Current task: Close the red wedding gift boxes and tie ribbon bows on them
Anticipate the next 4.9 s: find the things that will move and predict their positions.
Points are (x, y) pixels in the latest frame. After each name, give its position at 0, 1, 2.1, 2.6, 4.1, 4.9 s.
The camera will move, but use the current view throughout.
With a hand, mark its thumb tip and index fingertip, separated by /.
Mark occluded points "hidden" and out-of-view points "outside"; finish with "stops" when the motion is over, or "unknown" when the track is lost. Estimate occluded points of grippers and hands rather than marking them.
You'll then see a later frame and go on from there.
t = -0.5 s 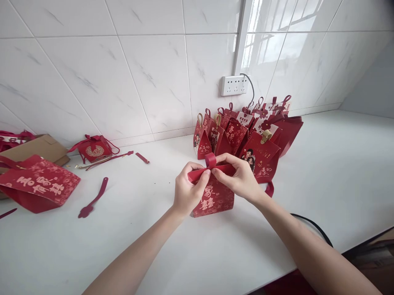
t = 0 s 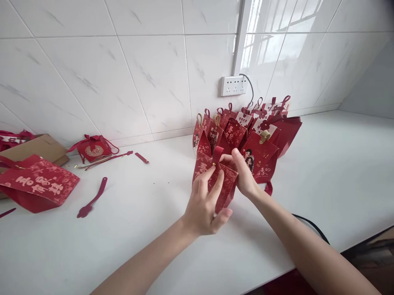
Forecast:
red gift box with ribbon loop: (217, 180) (206, 193) (259, 239) (229, 199) (210, 185) (209, 184)
left hand: (233, 214)/(226, 173) (210, 166)/(202, 157) (249, 214)/(230, 163) (228, 185)/(218, 168) (210, 168)/(207, 176) (208, 168)/(203, 179)
right hand: (229, 149)/(217, 168) (207, 174)/(206, 170) (261, 167)/(246, 177) (224, 154)/(223, 157) (209, 162)/(213, 167) (211, 163)/(211, 169)

